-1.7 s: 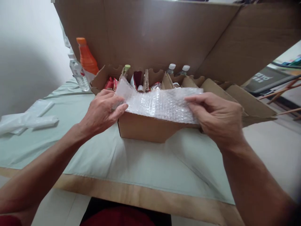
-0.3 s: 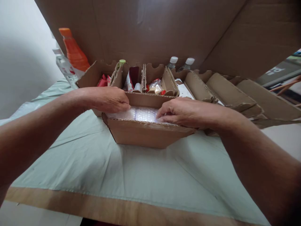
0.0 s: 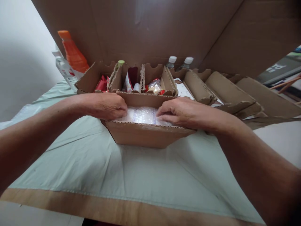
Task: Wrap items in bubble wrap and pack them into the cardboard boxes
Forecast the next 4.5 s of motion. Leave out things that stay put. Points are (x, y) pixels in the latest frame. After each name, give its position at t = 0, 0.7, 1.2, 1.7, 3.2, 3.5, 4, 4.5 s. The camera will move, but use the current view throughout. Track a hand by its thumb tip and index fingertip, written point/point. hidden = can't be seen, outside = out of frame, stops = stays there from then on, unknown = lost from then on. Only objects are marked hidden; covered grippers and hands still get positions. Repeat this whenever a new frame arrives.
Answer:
open cardboard box of white and purple packs: (145, 124) (148, 128) (141, 126) (106, 120) (52, 120) (56, 102) (67, 91) (80, 103)
large bubble wrap sheet: (142, 116) (147, 125) (138, 121) (101, 116) (69, 115) (68, 93) (77, 84) hidden
left hand: (127, 111)/(121, 114) (131, 143)/(121, 113) (112, 154)/(101, 107) unknown
right hand: (161, 116)/(158, 121) (168, 142)/(182, 118) (169, 152)/(185, 118) (136, 147)/(155, 105) (89, 144)/(91, 133) (95, 135)/(90, 131) (97, 132)/(92, 132) (97, 151)/(95, 147)

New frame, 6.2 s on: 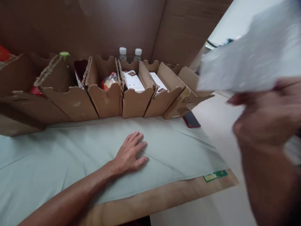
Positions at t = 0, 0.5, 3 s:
flat bubble wrap pouch: hidden (106, 146) (88, 159)
left hand: (147, 156)/(146, 141) (104, 151)/(105, 135) (84, 159)/(84, 146)

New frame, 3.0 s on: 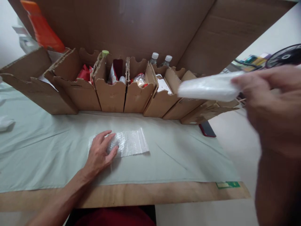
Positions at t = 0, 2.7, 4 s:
small curled bubble wrap piece: (211, 88) (119, 132) (119, 137)
small curled bubble wrap piece: hidden (181, 94) (130, 132)
right hand: (224, 78)/(222, 79) (187, 105)/(181, 102) (137, 85)/(136, 84)

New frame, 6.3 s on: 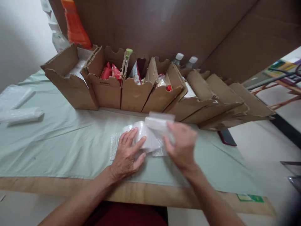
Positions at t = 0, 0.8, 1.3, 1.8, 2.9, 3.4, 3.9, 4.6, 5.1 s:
large bubble wrap sheet: (78, 68) (78, 68) (78, 68) (78, 68) (78, 68) (57, 52) outside (121, 148) (126, 150)
small curled bubble wrap piece: (159, 123) (157, 132) (157, 132) (157, 132) hidden hidden hidden hidden hidden
small curled bubble wrap piece: hidden hidden hidden (108, 76) (143, 133) (143, 133) (142, 134) (150, 131) (152, 133)
left hand: (143, 152)/(147, 138) (143, 152)/(143, 135) (138, 147)/(140, 134) (140, 146)/(141, 134) (63, 54)/(66, 49) unknown
right hand: (168, 133)/(167, 123) (130, 68)/(125, 68) (109, 83)/(111, 81) (112, 72)/(110, 74) (150, 129)/(146, 124) (151, 130)/(147, 124) (151, 130)/(147, 124) (160, 128)/(158, 123) unknown

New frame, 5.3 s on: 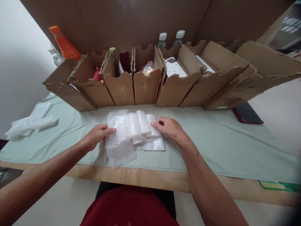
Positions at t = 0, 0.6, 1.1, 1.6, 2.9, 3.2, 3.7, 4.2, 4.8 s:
large bubble wrap sheet: (119, 138) (116, 140) (116, 144) (45, 149) (27, 123) (37, 127) (43, 128) (38, 127) (38, 127)
flat bubble wrap pouch: (143, 144) (143, 145) (141, 149) (77, 133) (62, 110) stops
small curled bubble wrap piece: (132, 127) (132, 127) (133, 128) (75, 129) hidden hidden hidden hidden hidden
small curled bubble wrap piece: (143, 122) (143, 123) (139, 124) (63, 120) hidden hidden hidden hidden hidden
rolled bubble wrap piece: (46, 122) (46, 122) (46, 122) (46, 122) (46, 122) (46, 122) (46, 122) (46, 122) (64, 86)
left hand: (118, 130)/(111, 133) (117, 132)/(112, 134) (114, 134)/(113, 131) (38, 141)/(48, 136) (25, 123)/(25, 122) (28, 131)/(21, 130) (54, 127)/(45, 118) (55, 104)/(49, 94) (59, 88)/(59, 82)
right hand: (152, 122)/(160, 128) (150, 123)/(154, 124) (143, 126)/(146, 122) (66, 119)/(71, 115) (69, 120)/(67, 116) (69, 121)/(67, 117) (71, 121)/(67, 119) (70, 121)/(68, 120) (71, 120)/(68, 122)

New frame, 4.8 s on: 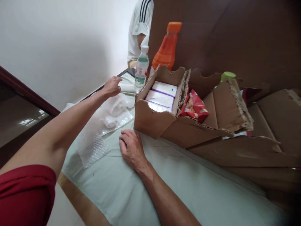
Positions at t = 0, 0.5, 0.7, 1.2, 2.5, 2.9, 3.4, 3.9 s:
rolled bubble wrap piece: (126, 89) (119, 72) (104, 82) (108, 105) hidden hidden hidden hidden
left hand: (120, 90)/(123, 82) (113, 77)/(114, 75) (96, 83)/(98, 80) (92, 119)/(103, 109) outside outside outside outside

